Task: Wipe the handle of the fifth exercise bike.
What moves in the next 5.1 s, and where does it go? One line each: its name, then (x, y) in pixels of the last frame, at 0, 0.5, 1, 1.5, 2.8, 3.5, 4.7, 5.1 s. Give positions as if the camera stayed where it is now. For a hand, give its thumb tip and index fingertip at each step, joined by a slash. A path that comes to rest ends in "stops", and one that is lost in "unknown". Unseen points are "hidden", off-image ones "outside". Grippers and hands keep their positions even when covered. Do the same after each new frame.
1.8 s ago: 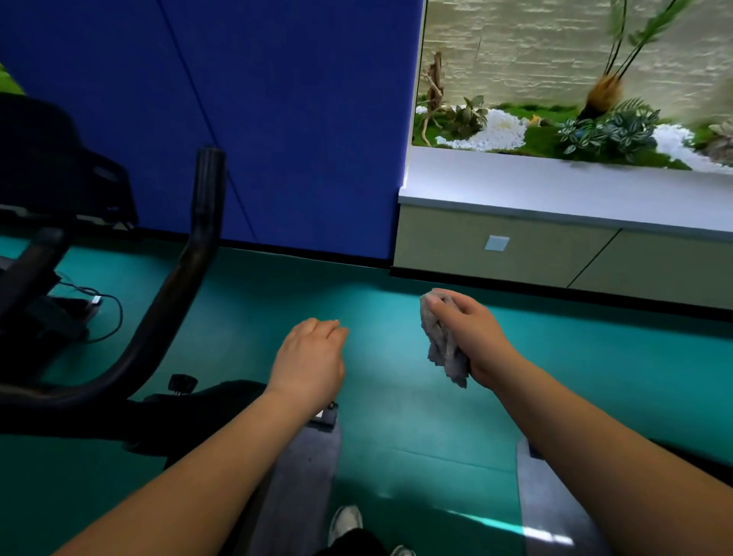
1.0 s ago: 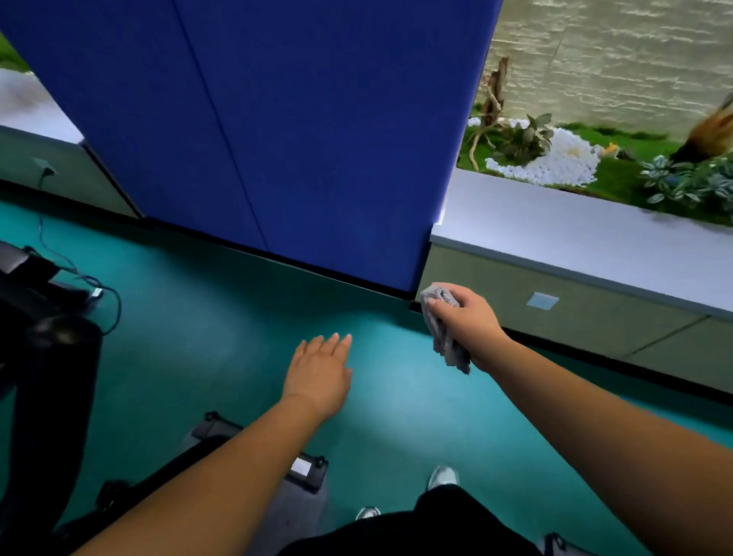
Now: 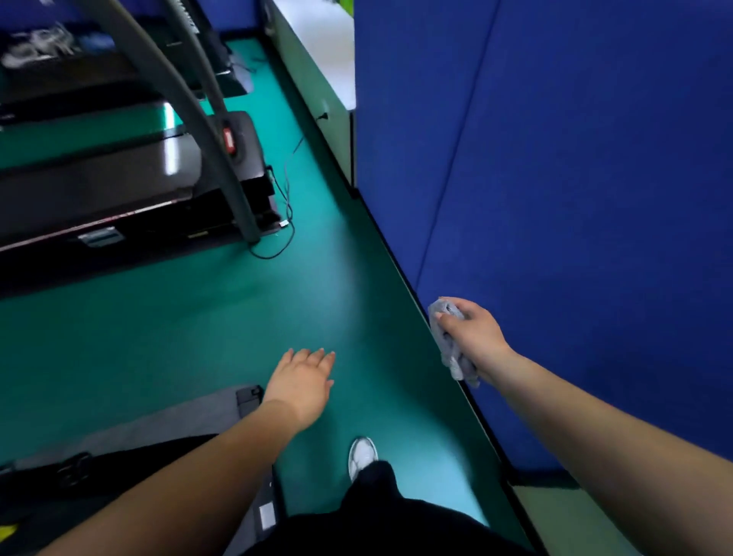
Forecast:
grey cleaning cloth: (450, 342) (371, 247) (293, 188) (181, 176) outside outside outside outside
left hand: (331, 375)/(332, 345) (288, 302)/(282, 281) (236, 245)/(220, 236) (147, 238)/(126, 234) (23, 315)/outside (19, 304)/(20, 331) outside outside
right hand: (440, 309)/(437, 300) (358, 223)/(356, 221) (273, 174)/(269, 174) (156, 169)/(151, 171) outside outside outside outside

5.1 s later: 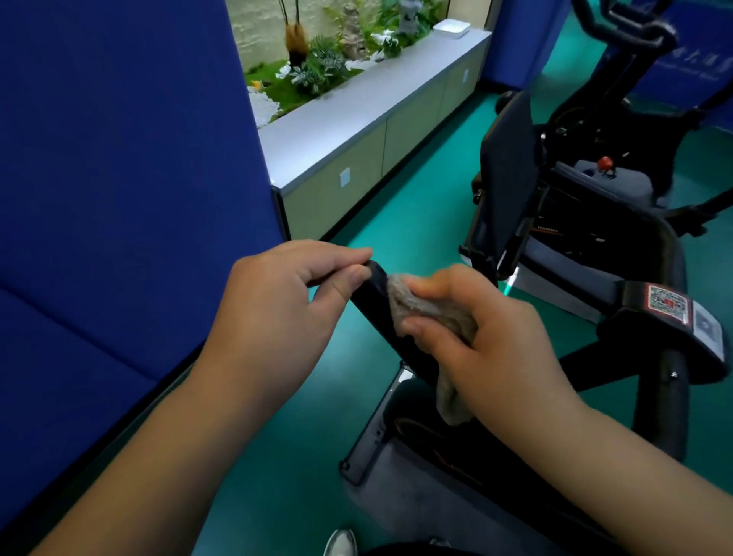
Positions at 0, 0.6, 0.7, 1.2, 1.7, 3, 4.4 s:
grey cleaning cloth: (433, 321) (448, 327) (419, 298) (420, 326) (426, 308) (471, 363) (526, 397)
left hand: (363, 266)/(378, 247) (359, 272)/(370, 247) (360, 273)/(371, 248) (360, 274)/(369, 251) (358, 274)/(368, 249) (400, 289)/(400, 273) (435, 368)/(427, 344)
right hand: (398, 328)/(405, 310) (413, 323)/(417, 312) (393, 284)/(384, 258) (388, 258)/(363, 259) (394, 316)/(393, 279) (440, 374)/(445, 350) (467, 351)/(450, 361)

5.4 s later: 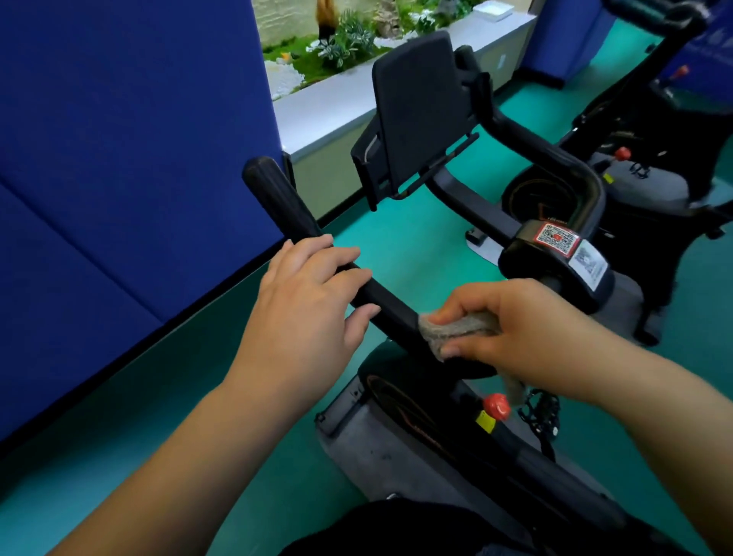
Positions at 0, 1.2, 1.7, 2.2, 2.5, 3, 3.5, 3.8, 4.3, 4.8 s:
grey cleaning cloth: (460, 330) (537, 326) (555, 305) (536, 359) (521, 363) (533, 377) (508, 303) (497, 315) (479, 335) (519, 379)
left hand: (373, 309)/(365, 276) (430, 321)/(421, 303) (430, 320)/(430, 308) (437, 315)/(433, 312) (441, 313)/(438, 316) (438, 315)/(435, 320) (442, 325)/(434, 320) (442, 325)/(435, 318) (416, 323)/(414, 305) (374, 309)/(382, 284)
right hand: (430, 348)/(431, 335) (519, 326)/(512, 299) (537, 306)/(537, 278) (540, 323)/(561, 321) (548, 322)/(555, 326) (538, 339)/(545, 338) (508, 299)/(494, 294) (491, 287)/(482, 289) (456, 319)/(461, 328) (435, 315)/(444, 330)

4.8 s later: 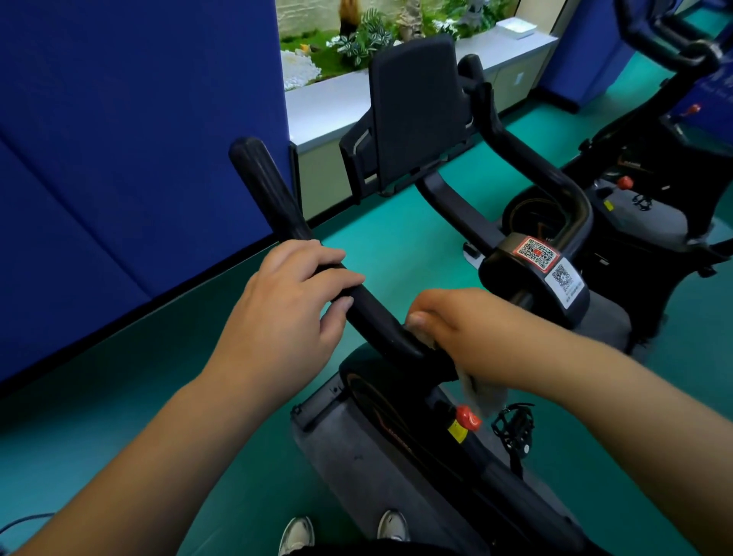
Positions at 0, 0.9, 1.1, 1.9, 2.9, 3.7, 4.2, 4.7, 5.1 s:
grey cleaning cloth: (479, 384) (318, 338) (243, 319) (221, 351) (282, 259) (251, 215) (263, 213) (276, 241) (290, 259)
left hand: (345, 299)/(357, 277) (300, 294)/(294, 286) (232, 278)/(227, 272) (192, 292)/(203, 267) (286, 247)/(264, 224) (245, 200)/(238, 181) (243, 185)/(256, 175) (260, 220)/(253, 196) (268, 241)/(260, 219)
right hand: (405, 313)/(414, 329) (277, 330)/(303, 274) (263, 327)/(275, 308) (236, 351)/(247, 330) (318, 255)/(312, 218) (322, 263)/(309, 235) (323, 263)/(312, 234) (321, 261)/(303, 233) (335, 270)/(312, 241)

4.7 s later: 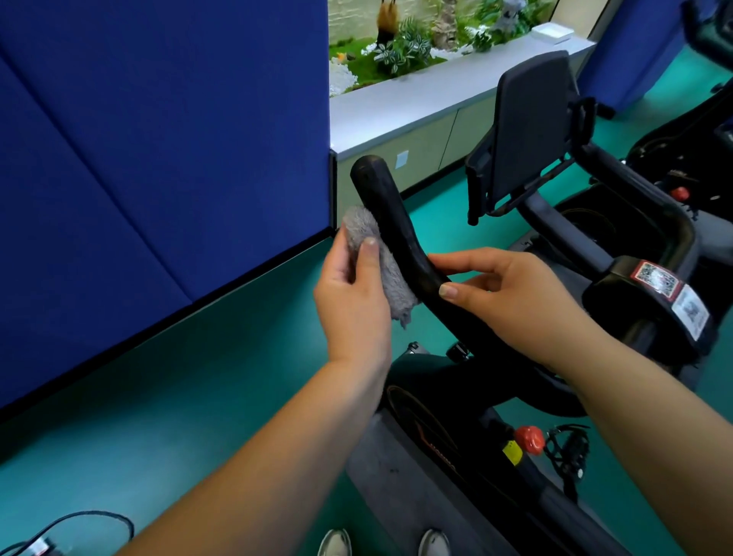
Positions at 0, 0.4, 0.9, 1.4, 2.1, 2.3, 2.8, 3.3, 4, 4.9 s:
grey cleaning cloth: (383, 264) (391, 281) (431, 336) (479, 392) (539, 430) (586, 429) (606, 405) (638, 384) (651, 455) (614, 386)
left hand: (369, 242)/(359, 217) (372, 263)/(361, 240) (413, 319)/(414, 298) (460, 367)/(458, 345) (506, 397)/(515, 378) (548, 401)/(553, 375) (583, 381)/(572, 354) (609, 361)/(618, 352) (645, 451)/(612, 420) (627, 401)/(601, 369)
right hand: (437, 288)/(425, 260) (452, 297)/(431, 268) (514, 337)/(491, 322) (562, 382)/(546, 370) (639, 334)/(620, 301) (623, 319)/(605, 286) (639, 301)/(602, 282) (646, 289)/(609, 278) (653, 287)/(615, 274) (658, 277)/(625, 262)

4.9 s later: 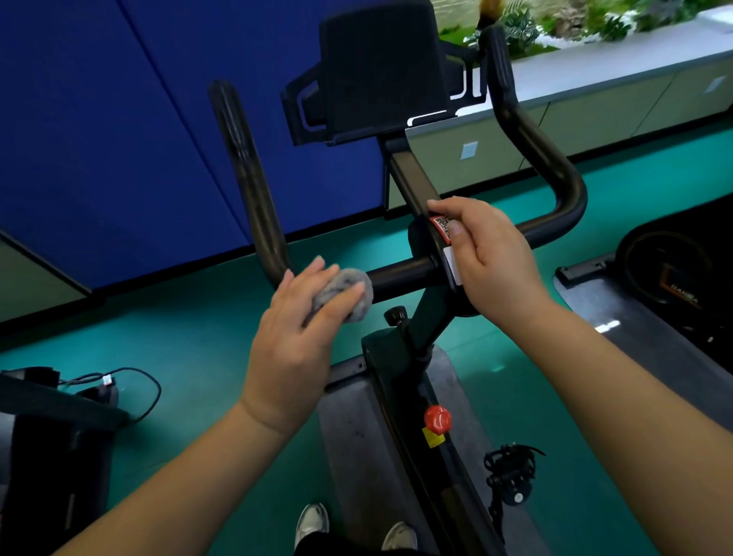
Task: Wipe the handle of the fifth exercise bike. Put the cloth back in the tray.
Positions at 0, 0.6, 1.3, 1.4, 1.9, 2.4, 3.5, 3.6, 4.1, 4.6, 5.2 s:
grey cleaning cloth: (344, 291) (356, 270) (257, 168) (261, 178) (236, 142) (219, 128) (82, 267) (84, 268) (130, 218) (190, 160) (275, 114)
left hand: (337, 300)/(348, 279) (354, 279)/(363, 263) (251, 153)/(258, 140) (256, 172)/(266, 173) (252, 134)/(243, 137) (232, 112)/(221, 107) (84, 261)/(78, 272) (93, 270)/(76, 265) (127, 220)/(133, 208) (191, 160)/(190, 159) (275, 113)/(276, 113)
right hand: (456, 221)/(435, 204) (440, 216)/(425, 210) (428, 220)/(419, 213) (411, 224)/(401, 217) (273, 215)/(274, 200) (262, 216)/(259, 191) (171, 275)/(173, 253) (168, 266)/(176, 248) (191, 220)/(211, 203) (242, 173)/(264, 170) (311, 139)/(330, 141)

